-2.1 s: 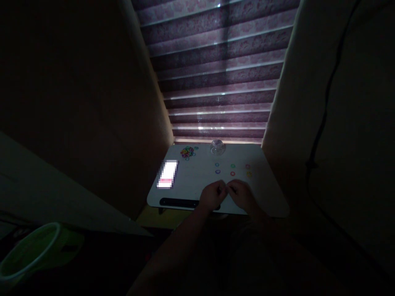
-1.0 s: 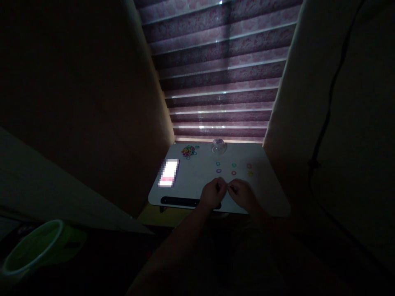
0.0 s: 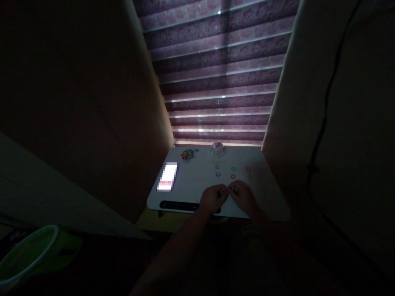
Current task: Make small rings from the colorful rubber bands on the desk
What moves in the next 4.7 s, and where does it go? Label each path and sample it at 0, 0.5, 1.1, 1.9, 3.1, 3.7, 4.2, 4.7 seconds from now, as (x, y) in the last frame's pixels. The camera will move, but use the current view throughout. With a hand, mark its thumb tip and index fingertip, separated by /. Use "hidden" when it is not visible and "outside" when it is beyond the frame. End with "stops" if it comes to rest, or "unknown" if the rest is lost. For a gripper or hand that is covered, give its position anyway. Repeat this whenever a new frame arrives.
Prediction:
green rubber band: (230, 190) (230, 189) (229, 182) (228, 188) (226, 188) (236, 166) (233, 169) hidden
left hand: (227, 193)/(228, 193) (228, 192)/(225, 195) (224, 187)/(221, 192) (224, 189)/(222, 193) (225, 190)/(227, 187) (230, 165)/(229, 164) (232, 165)/(232, 165) (239, 175)/(234, 169)
right hand: (229, 189)/(229, 190) (233, 186)/(232, 187) (236, 184)/(235, 185) (231, 190)/(224, 184) (228, 192)/(226, 193) (232, 194)/(231, 193) stops

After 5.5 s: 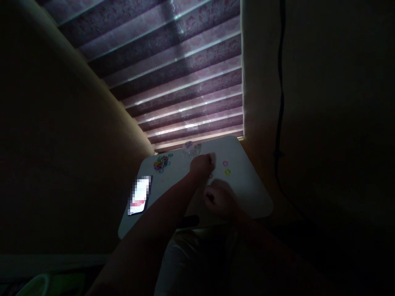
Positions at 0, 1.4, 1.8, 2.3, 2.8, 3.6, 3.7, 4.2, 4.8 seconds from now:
purple rubber band: hidden (162, 170) (189, 178) (202, 193) (206, 193) (206, 195) stops
left hand: (211, 165)/(210, 163) (165, 176)/(166, 178) (182, 186)/(183, 186) (200, 196)/(202, 195) (203, 200)/(206, 193) (203, 201)/(203, 200) (204, 202)/(203, 201) (202, 199)/(201, 198) (198, 198)/(204, 196)

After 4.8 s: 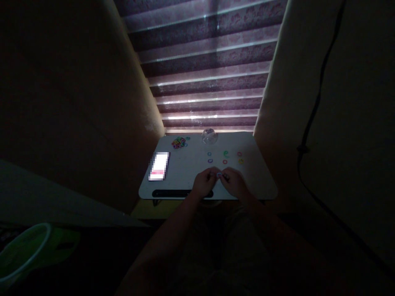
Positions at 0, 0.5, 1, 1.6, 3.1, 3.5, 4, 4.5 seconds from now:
left hand: (214, 175)/(219, 174) (216, 178)/(219, 178) (219, 178)/(222, 176) (221, 180)/(224, 175) (216, 175)/(221, 172) (218, 179)/(219, 176) stops

